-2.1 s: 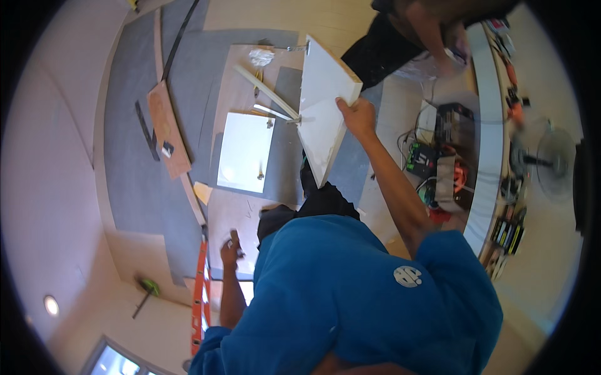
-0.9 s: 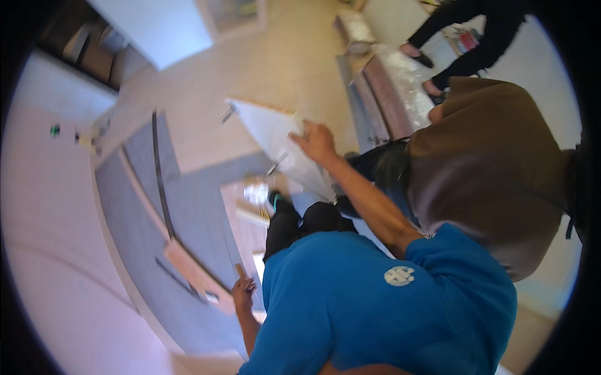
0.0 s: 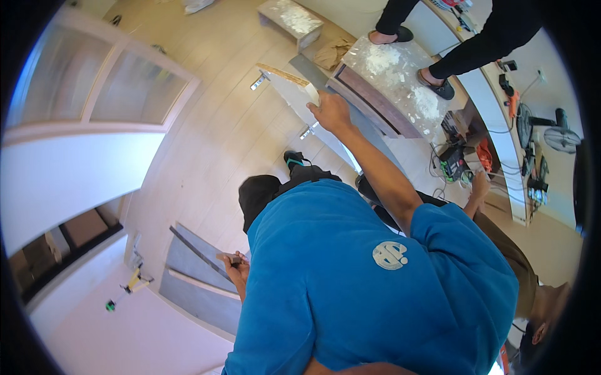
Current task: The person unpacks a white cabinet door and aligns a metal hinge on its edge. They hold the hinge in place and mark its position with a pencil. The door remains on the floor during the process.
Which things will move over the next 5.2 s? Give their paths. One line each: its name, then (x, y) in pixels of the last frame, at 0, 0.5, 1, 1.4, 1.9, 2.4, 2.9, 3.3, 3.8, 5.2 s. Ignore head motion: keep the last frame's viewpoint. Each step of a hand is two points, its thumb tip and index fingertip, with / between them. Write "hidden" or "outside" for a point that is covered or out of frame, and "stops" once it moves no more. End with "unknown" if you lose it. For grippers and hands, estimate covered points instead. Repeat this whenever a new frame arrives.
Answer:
white cabinet door with hinges: (305, 111) (310, 71) (305, 92) (293, 110) (294, 97) (252, 152) (205, 246) (202, 288) (227, 317) (327, 271)
small wooden hand plane: (231, 260) (164, 131) (249, 29) (277, 22) (293, 20) (321, 37) (348, 120) (331, 206) (310, 257) (270, 191)
small paint-stained wooden stool: (291, 21) (291, 21) (291, 21) (290, 19) (297, 46) (311, 68) (335, 141) (315, 231) (316, 258) (312, 272)
left hand: (222, 256)/(230, 253) (161, 126)/(172, 131) (253, 27)/(255, 33) (277, 18)/(281, 20) (299, 18)/(296, 21) (331, 41)/(327, 45) (355, 128)/(349, 128) (334, 212)/(331, 211) (312, 263)/(311, 259) (269, 195)/(264, 194)
right hand: (308, 105)/(318, 98) (323, 78)/(336, 78) (306, 109)/(314, 115) (283, 117)/(287, 125) (266, 107)/(270, 117) (211, 159)/(213, 169) (175, 250)/(175, 260) (173, 300)/(173, 306) (208, 336)/(208, 339) (326, 285)/(326, 285)

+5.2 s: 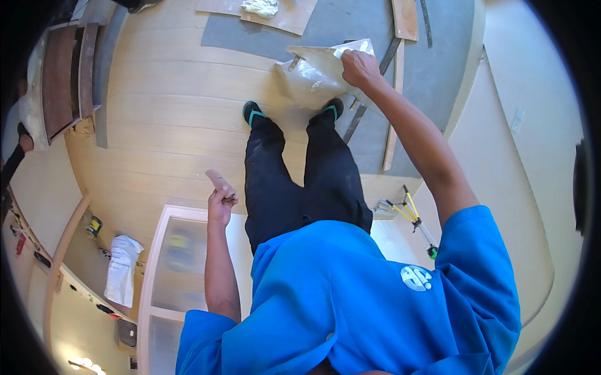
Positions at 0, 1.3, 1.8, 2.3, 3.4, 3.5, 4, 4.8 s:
white cabinet door with hinges: (324, 67) (349, 84) (343, 87) (338, 92) (340, 93) (341, 90) (339, 86) (339, 78)
small wooden hand plane: (221, 184) (267, 84) (267, 84) (270, 77) (274, 72) (267, 90) (274, 69) (276, 79)
left hand: (224, 186)/(228, 185) (261, 72)/(266, 78) (261, 73)/(267, 78) (276, 68)/(268, 69) (277, 66)/(272, 70) (270, 78)/(264, 82) (277, 61)/(271, 62) (278, 71)/(271, 67)
right hand: (350, 67)/(351, 65) (325, 84)/(314, 66) (310, 97)/(300, 76) (300, 104)/(293, 78) (307, 118)/(296, 90) (309, 114)/(297, 86) (308, 107)/(296, 81) (317, 104)/(303, 79)

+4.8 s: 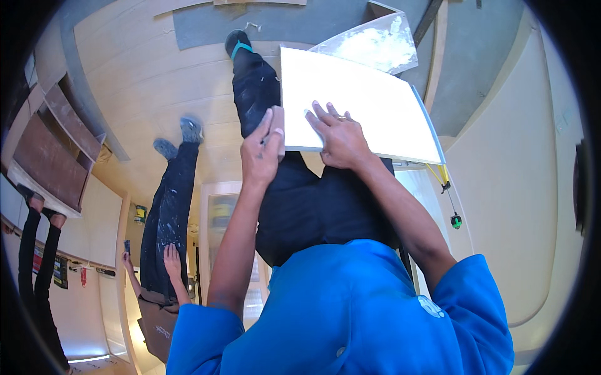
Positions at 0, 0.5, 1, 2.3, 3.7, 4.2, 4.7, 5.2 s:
small wooden hand plane: (277, 129) (268, 89) (282, 124) (268, 105) (286, 133) (298, 132) (279, 89) (290, 82)
left hand: (277, 124)/(268, 107) (273, 80)/(270, 78) (280, 117)/(277, 108) (251, 100)/(276, 91) (285, 134)/(274, 120) (297, 134)/(287, 118) (279, 83)/(283, 83) (289, 75)/(285, 72)
right hand: (330, 146)/(311, 113) (331, 145)/(309, 112) (335, 147)/(312, 112) (348, 139)/(329, 109) (334, 141)/(321, 103) (349, 141)/(322, 104) (349, 145)/(322, 110) (344, 148)/(319, 113)

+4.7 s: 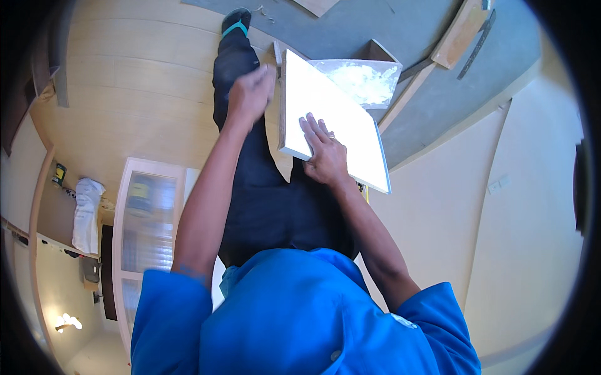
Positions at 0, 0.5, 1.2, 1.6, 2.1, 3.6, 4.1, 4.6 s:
white cabinet door with hinges: (333, 119) (330, 121) (330, 124) (335, 125) (327, 132) (331, 129) stops
small wooden hand plane: (269, 82) (279, 80) (271, 100) (271, 73) (267, 76) (273, 61) (274, 73) (270, 104)
left hand: (275, 76)/(273, 78) (285, 73)/(277, 68) (275, 96)/(270, 83) (277, 70)/(274, 64) (274, 64)/(268, 57) (277, 56)/(274, 51) (279, 64)/(275, 58) (270, 96)/(268, 84)
right hand: (313, 159)/(303, 118) (307, 160)/(297, 119) (298, 159)/(291, 120) (304, 158)/(297, 119) (294, 162)/(287, 124) (299, 161)/(292, 123) stops

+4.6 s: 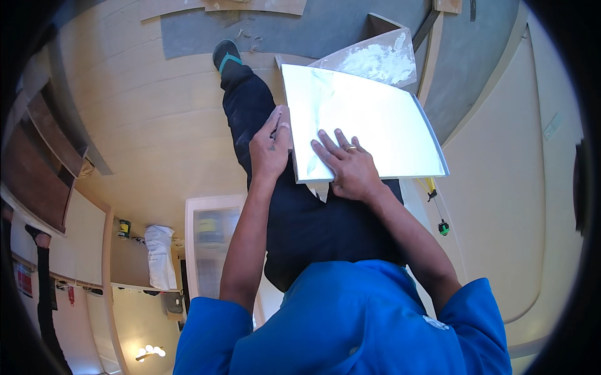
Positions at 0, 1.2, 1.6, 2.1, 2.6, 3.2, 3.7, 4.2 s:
small wooden hand plane: (285, 127) (275, 75) (293, 154) (272, 124) (280, 78) (266, 122) (328, 116) (318, 120)
left hand: (281, 120)/(275, 107) (276, 75)/(273, 72) (293, 151)/(286, 133) (272, 116)/(271, 106) (280, 72)/(275, 70) (248, 121)/(273, 115) (333, 141)/(289, 58) (307, 139)/(303, 90)
right hand: (337, 176)/(314, 140) (350, 173)/(321, 137) (347, 172)/(320, 136) (346, 170)/(320, 136) (339, 175)/(315, 141) (353, 105)/(358, 86) (347, 121)/(316, 98) (385, 58)/(384, 39)

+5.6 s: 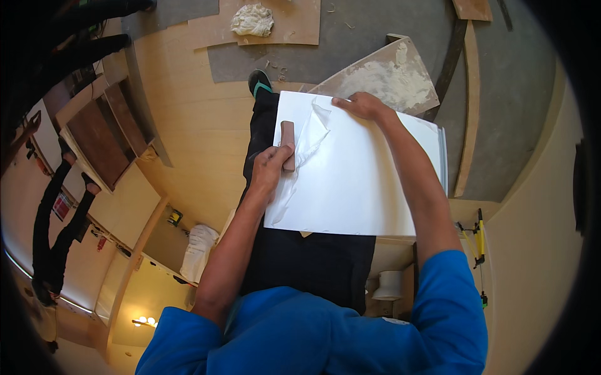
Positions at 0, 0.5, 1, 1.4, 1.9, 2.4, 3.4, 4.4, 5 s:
white cabinet door with hinges: (355, 167) (418, 199) (343, 144) (366, 166) (367, 166) (365, 172) (369, 174) (363, 175) (360, 177)
small wooden hand plane: (287, 145) (317, 178) (199, 215) (226, 200) (257, 182) (266, 185) (270, 165) (273, 181) (276, 145)
left hand: (289, 144)/(291, 156) (310, 197)/(319, 168) (192, 224)/(214, 205) (219, 199)/(229, 181) (254, 179)/(257, 161) (262, 182)/(267, 166) (271, 154)/(274, 144) (269, 176)/(275, 159) (269, 139)/(279, 138)
right hand: (334, 100)/(352, 104) (454, 203)/(466, 180) (380, 196)/(397, 188) (372, 184)/(381, 175) (372, 194)/(376, 184) (318, 189)/(323, 159) (321, 204)/(319, 175) (315, 194)/(322, 173) (327, 193)/(325, 170)

